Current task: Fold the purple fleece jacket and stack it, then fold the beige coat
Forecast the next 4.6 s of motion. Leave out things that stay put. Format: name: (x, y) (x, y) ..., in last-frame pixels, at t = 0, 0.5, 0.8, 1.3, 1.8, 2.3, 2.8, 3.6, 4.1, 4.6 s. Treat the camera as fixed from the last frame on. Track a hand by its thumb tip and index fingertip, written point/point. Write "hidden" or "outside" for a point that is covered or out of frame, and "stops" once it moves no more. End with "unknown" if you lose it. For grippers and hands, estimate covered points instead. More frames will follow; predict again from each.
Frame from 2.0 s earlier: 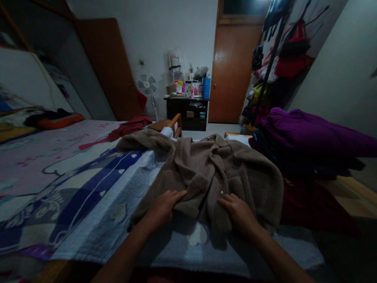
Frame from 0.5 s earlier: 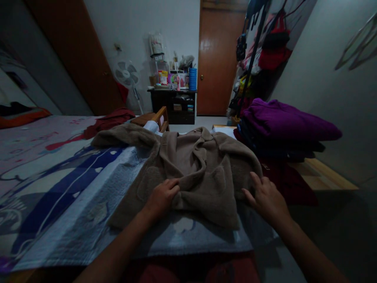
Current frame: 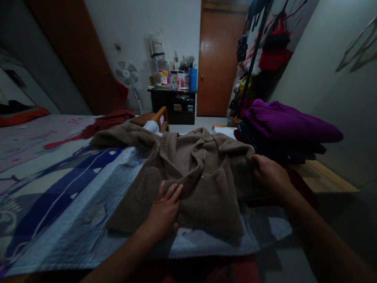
left hand: (180, 217)/(182, 203) (190, 209)/(198, 202) (191, 206)/(195, 203) (187, 198)/(196, 195) (204, 240)/(211, 217) (173, 210)/(181, 195) (175, 224)/(190, 214) (146, 185)/(141, 173) (134, 185)/(142, 177) (174, 159)/(173, 152)
right hand: (257, 166)/(252, 159) (263, 147)/(261, 149) (263, 180)/(258, 175) (234, 205)/(222, 191) (248, 225)/(247, 223) (201, 203)/(197, 192) (194, 181)/(192, 177) (195, 175)/(191, 171) (190, 167)/(189, 163) (204, 146)/(204, 149)

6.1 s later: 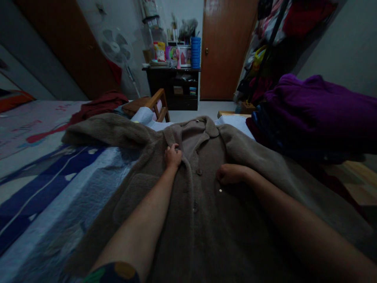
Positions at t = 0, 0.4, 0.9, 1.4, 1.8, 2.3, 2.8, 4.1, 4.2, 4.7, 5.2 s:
left hand: (178, 151)/(178, 146) (178, 151)/(178, 146) (178, 151)/(178, 146) (178, 151)/(178, 146) (178, 152)/(178, 146) (197, 159)/(187, 151) (196, 159)/(190, 153) (214, 177)/(221, 174) (213, 178)/(221, 174) (219, 190)/(223, 175) (219, 191)/(223, 176)
right hand: (224, 182)/(221, 185) (222, 190)/(220, 186) (224, 190)/(221, 188) (224, 191)/(219, 188) (222, 192)/(218, 186) (218, 189)/(216, 192) (221, 192)/(217, 190) (224, 190)/(215, 180) (225, 190)/(215, 179) (220, 187)/(218, 180) (225, 190)/(215, 181)

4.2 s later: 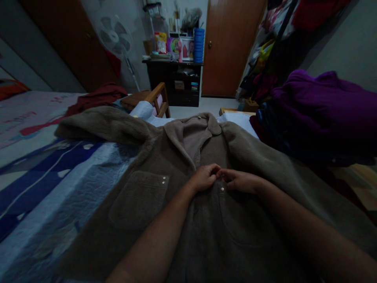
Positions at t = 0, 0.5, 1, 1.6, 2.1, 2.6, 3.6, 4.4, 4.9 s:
beige fleece coat: (200, 189) (200, 191) (200, 191) (200, 190) (200, 190) (200, 190) (197, 187) (195, 175) (195, 174)
left hand: (215, 177)/(224, 174) (221, 190)/(225, 175) (222, 192)/(225, 176) (219, 190)/(224, 176) (222, 194)/(225, 176) (218, 193)/(224, 176) (183, 150)/(171, 143) (177, 124)/(174, 123) (175, 112)/(176, 106)
right hand: (227, 191)/(217, 179) (223, 188)/(220, 180) (227, 191)/(218, 181) (223, 192)/(220, 183) (222, 191)/(219, 182) (220, 187)/(220, 182) (202, 145)/(204, 144) (209, 128)/(211, 131) (205, 133)/(212, 127)

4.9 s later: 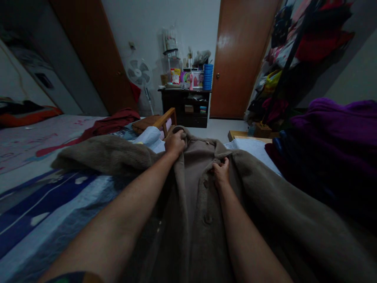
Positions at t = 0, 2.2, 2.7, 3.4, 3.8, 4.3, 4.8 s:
beige fleece coat: (200, 220) (200, 215) (201, 214) (201, 212) (201, 211) (200, 210) (197, 215)
left hand: (181, 140)/(183, 134) (196, 165)/(200, 159) (203, 174)/(205, 160) (202, 174)/(207, 166) (201, 172)/(204, 165) (195, 171)/(192, 163) (196, 196)/(190, 185)
right hand: (213, 163)/(222, 156) (211, 163)/(217, 154) (212, 154)/(212, 150) (220, 155)/(225, 151) (223, 145)/(222, 144) (210, 151)/(211, 149) (206, 185)/(201, 180)

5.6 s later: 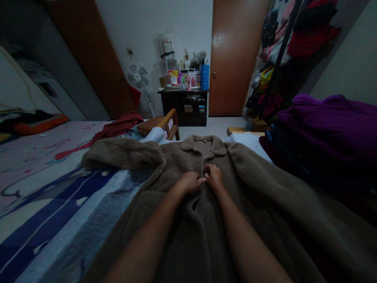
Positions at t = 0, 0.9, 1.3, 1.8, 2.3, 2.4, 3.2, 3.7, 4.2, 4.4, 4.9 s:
left hand: (205, 181)/(201, 183) (196, 173)/(201, 168) (200, 173)/(201, 168) (198, 175)/(200, 167) (199, 176)/(203, 169) (199, 176)/(203, 169) (201, 175)/(205, 166) (201, 167)/(204, 167) stops
right hand: (207, 174)/(204, 170) (205, 160)/(208, 154) (206, 156)/(207, 151) (206, 153)/(206, 148) (207, 169)/(205, 166) (205, 172)/(203, 168) (205, 166)/(202, 165) (205, 166)/(203, 167) (202, 164)/(205, 168) (203, 164)/(205, 168) (205, 166)/(204, 166)

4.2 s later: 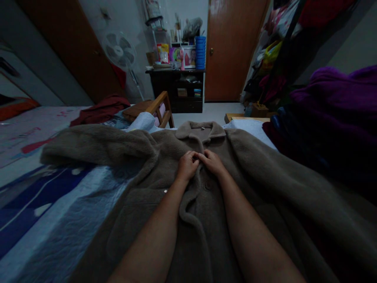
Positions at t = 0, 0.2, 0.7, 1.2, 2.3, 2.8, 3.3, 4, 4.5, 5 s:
beige fleece coat: (201, 195) (201, 195) (201, 194) (201, 194) (202, 193) (202, 193) (202, 195) (206, 204) stops
left hand: (198, 160)/(200, 158) (199, 160)/(198, 156) (197, 159)/(199, 156) (198, 160)/(198, 159) (200, 162)/(197, 157) (199, 163)/(201, 157) (194, 162)/(197, 156) (199, 186)/(206, 185) (202, 196)/(201, 187) (195, 199)/(199, 184)
right hand: (199, 154)/(203, 159) (200, 155)/(203, 159) (203, 156)/(201, 157) (204, 157)/(204, 154) (201, 155)/(202, 155) (206, 155)/(207, 149) (207, 159)/(208, 157) (212, 191)/(207, 184) (213, 192)/(209, 182) (212, 190)/(208, 181)

